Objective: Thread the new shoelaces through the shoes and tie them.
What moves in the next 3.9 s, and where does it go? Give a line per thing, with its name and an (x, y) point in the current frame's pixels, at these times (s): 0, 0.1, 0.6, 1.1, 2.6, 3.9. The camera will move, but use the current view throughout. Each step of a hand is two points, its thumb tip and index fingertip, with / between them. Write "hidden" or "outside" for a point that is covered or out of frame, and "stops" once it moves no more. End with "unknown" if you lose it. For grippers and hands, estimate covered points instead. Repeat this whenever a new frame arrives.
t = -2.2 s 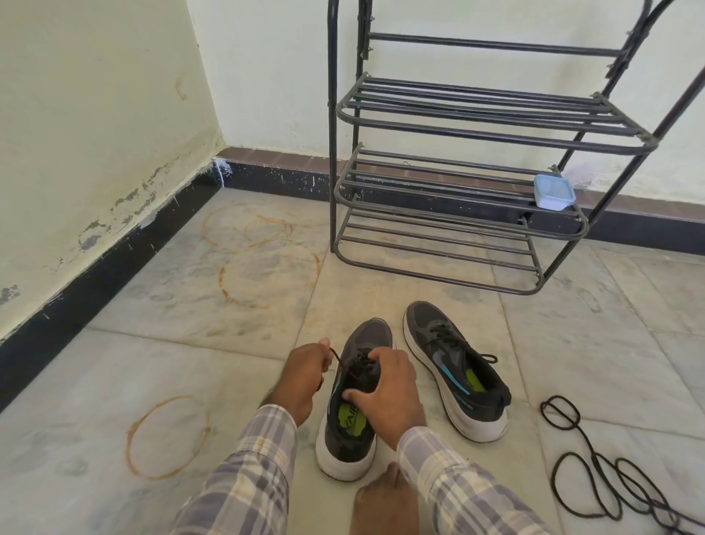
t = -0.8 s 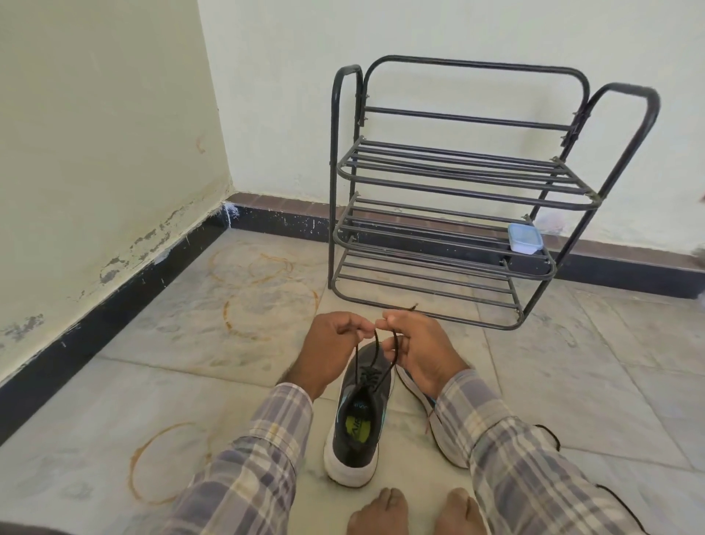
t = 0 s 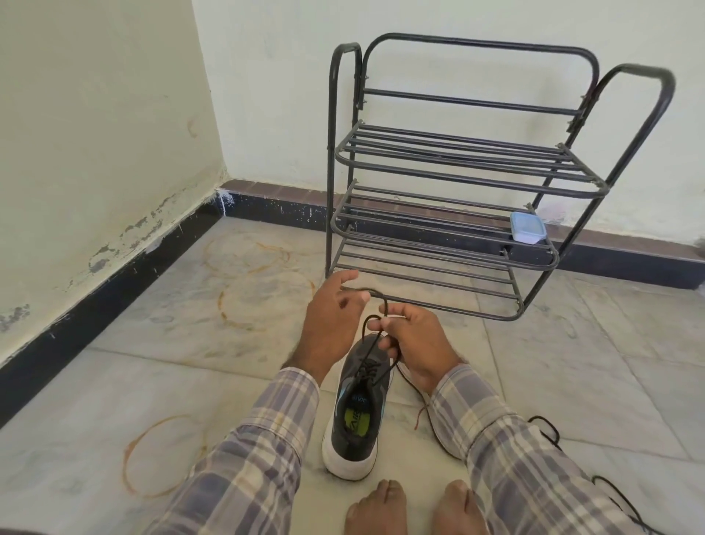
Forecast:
black shoelace threaded in sneaker: (373, 334) (375, 333) (366, 345) (363, 339) (355, 376) (358, 380)
left hand: (362, 293)/(360, 274) (352, 314)/(346, 294) (358, 340)/(367, 326) (327, 341)/(333, 340) (340, 352)/(357, 357) (350, 369)/(357, 365)
right hand: (383, 322)/(375, 315) (386, 323)/(374, 319) (384, 333)/(371, 333) (391, 330)/(386, 337) (377, 351)/(366, 368) (367, 360)/(365, 370)

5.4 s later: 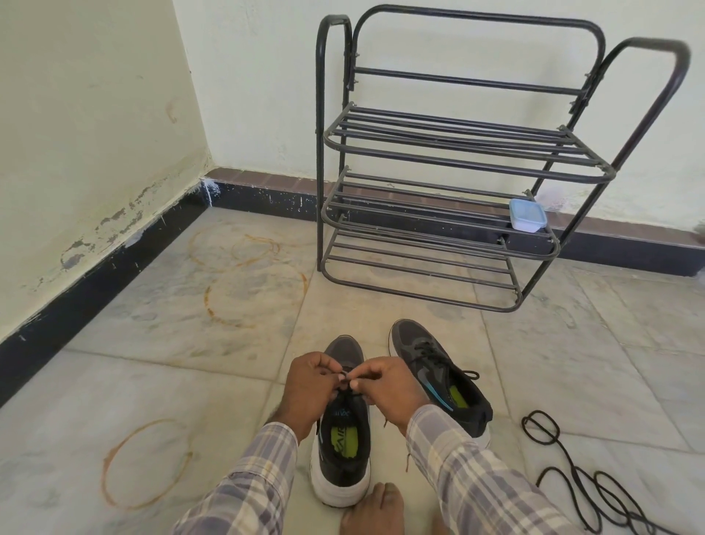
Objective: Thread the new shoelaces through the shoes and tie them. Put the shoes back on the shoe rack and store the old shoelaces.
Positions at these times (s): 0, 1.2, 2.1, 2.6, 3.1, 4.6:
black sneaker with white sole: (343, 428) (343, 428) (347, 402) (354, 371) (464, 128) (436, 120)
black sneaker with white sole: (441, 378) (441, 378) (439, 388) (405, 364) (540, 135) (478, 122)
black shoelace threaded in sneaker: (345, 381) (344, 384) (444, 73) stops
left hand: (338, 380)/(339, 375) (299, 380)/(306, 368) (376, 475)/(354, 436) (363, 421)/(367, 402) (470, 210)/(483, 180) (437, 111)/(448, 90)
right hand: (354, 383)/(347, 379) (369, 392)/(378, 397) (451, 450)/(465, 403) (415, 396)/(420, 382) (550, 171)/(564, 151) (491, 109)/(503, 89)

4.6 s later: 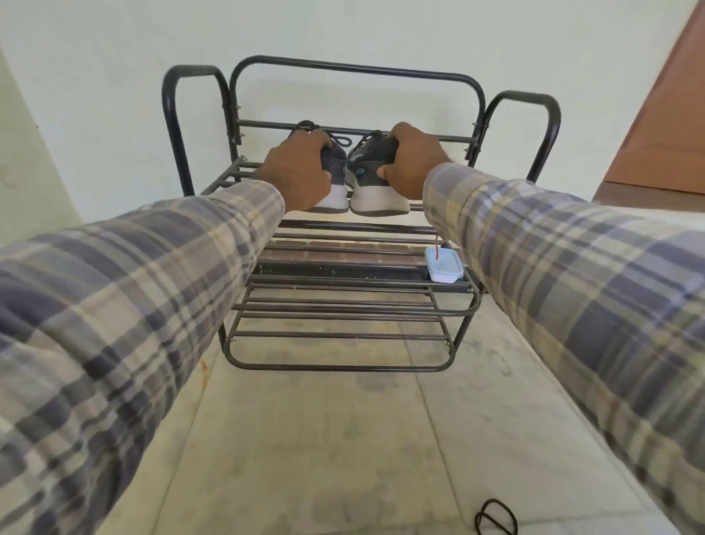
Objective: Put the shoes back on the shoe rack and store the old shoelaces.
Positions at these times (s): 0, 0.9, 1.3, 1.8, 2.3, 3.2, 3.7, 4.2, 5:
small white plastic container: (444, 272) (444, 272) (428, 269) (405, 265) (361, 481) outside (408, 531) (400, 533) (389, 513)
light blue plastic lid: (444, 261) (444, 261) (427, 260) (403, 257) (361, 469) (414, 530) (410, 525) (406, 528) (396, 506)
left hand: (321, 171)/(331, 147) (376, 287)/(374, 267) (340, 274)/(340, 261) (340, 287)/(341, 279) (343, 466)/(352, 454) outside (404, 530)/(389, 519) (382, 509)/(396, 506) (375, 498)/(396, 488)
right hand: (381, 166)/(391, 144) (405, 289)/(428, 276) (406, 262)/(435, 249) (414, 267)/(417, 259) (354, 509)/(387, 444) outside/(430, 518) outside/(428, 516) (388, 533)/(429, 493) (390, 503)/(399, 478)

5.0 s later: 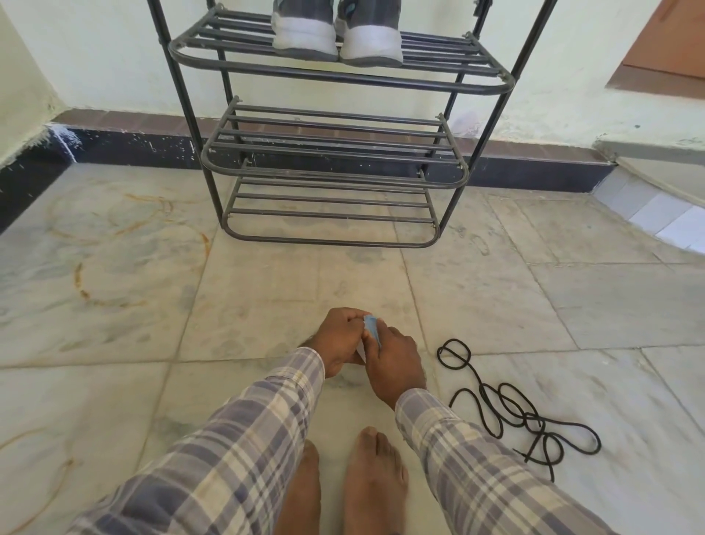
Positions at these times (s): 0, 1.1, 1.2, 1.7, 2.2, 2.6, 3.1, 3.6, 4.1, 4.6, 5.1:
small white plastic container: (367, 339) (377, 346) (379, 348) (383, 346) (387, 352) (385, 357) (391, 364) (398, 371) (390, 371) stops
light blue plastic lid: (372, 331) (382, 380) (384, 380) (391, 375) hidden hidden hidden (385, 392) stops
bunch of loose black shoelaces: (514, 410) (514, 410) (514, 410) (514, 410) (514, 410) (514, 410) (477, 398) (446, 387) (428, 291) (405, 297) (406, 262)
left hand: (356, 327)/(374, 322) (357, 320)/(365, 323) (358, 322)/(367, 325) (363, 334)/(374, 316) (370, 339)/(369, 321) (364, 343)/(364, 320) (403, 340)/(413, 328) (376, 339)/(392, 329) (434, 322)/(441, 316) (396, 264)/(416, 253) (378, 210)/(394, 192)
right hand: (367, 328)/(377, 318) (391, 346)/(378, 347) (391, 348)/(380, 346) (395, 351)/(389, 347) (393, 341)/(383, 348) (392, 345)/(391, 361) (490, 397)/(527, 381) (476, 393)/(470, 390) (439, 277)/(438, 271) (427, 305)/(430, 273) (409, 272)/(400, 285)

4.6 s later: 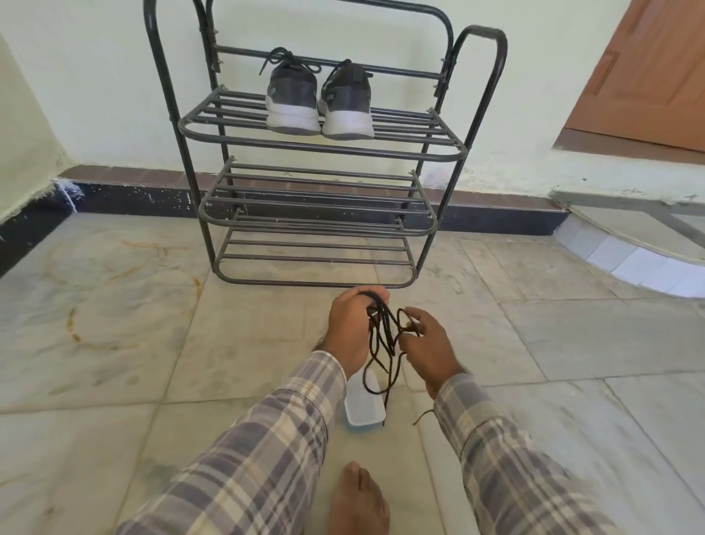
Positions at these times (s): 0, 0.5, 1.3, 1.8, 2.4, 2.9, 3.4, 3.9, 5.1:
bunch of loose black shoelaces: (384, 334) (384, 301) (398, 322) (382, 325) (386, 333) (380, 360) (366, 370) (374, 390) (366, 393)
left hand: (372, 304)/(388, 294) (354, 258)/(366, 243) (370, 335)/(388, 330) (376, 311)/(388, 302) (369, 345)/(375, 346) (362, 375)/(371, 360) (356, 375)/(371, 376) (357, 379)/(358, 356) (351, 379)/(361, 359)
right hand: (401, 340)/(404, 311) (383, 311)/(375, 322) (420, 282)/(422, 290) (385, 316)/(368, 321) (395, 312)/(394, 319) (382, 338)/(387, 343) (364, 360)/(371, 373) (386, 391)/(379, 386) (374, 384)/(364, 379)

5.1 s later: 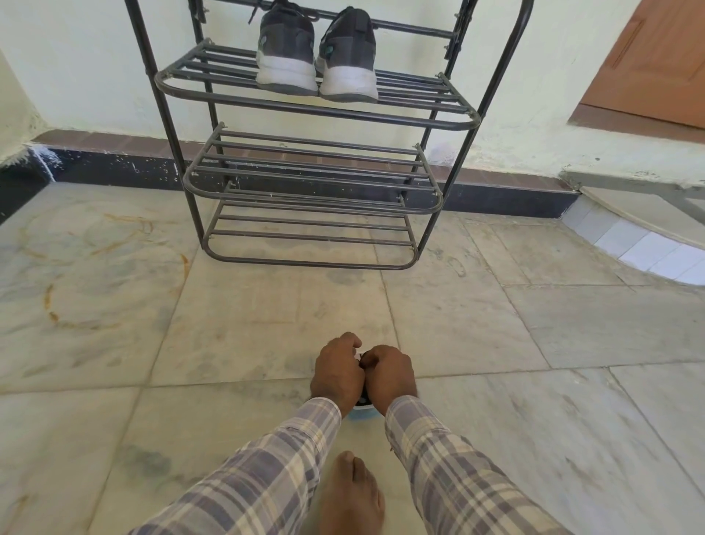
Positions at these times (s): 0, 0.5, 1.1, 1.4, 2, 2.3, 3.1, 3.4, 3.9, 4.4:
small white plastic container: (363, 392) (370, 388) (363, 384) (364, 383) (371, 368) (396, 370) (365, 380) (352, 380) (358, 369) (361, 375)
light blue plastic lid: (363, 414) (363, 414) (363, 414) (363, 414) (363, 414) (360, 385) (334, 382) (330, 370) (352, 349) (355, 359)
bunch of loose black shoelaces: (362, 381) (371, 380) (362, 379) (363, 376) (374, 367) (374, 367) (374, 367) (374, 367) hidden hidden
left hand: (347, 366)/(358, 344) (351, 365)/(356, 349) (343, 358)/(344, 337) (353, 363)/(357, 366) (333, 364)/(326, 355) (338, 379)/(330, 368) (331, 374)/(331, 375) (336, 354)/(333, 358) (370, 362)/(356, 363) (365, 375)/(358, 371)
right hand: (372, 371)/(360, 366) (384, 371)/(383, 370) (377, 379)/(377, 372) (351, 394)/(357, 375) (362, 389)/(380, 360) (385, 390)/(402, 367) (352, 405)/(375, 369) (327, 417)/(351, 378) (357, 407)/(346, 386) (368, 388)/(357, 392)

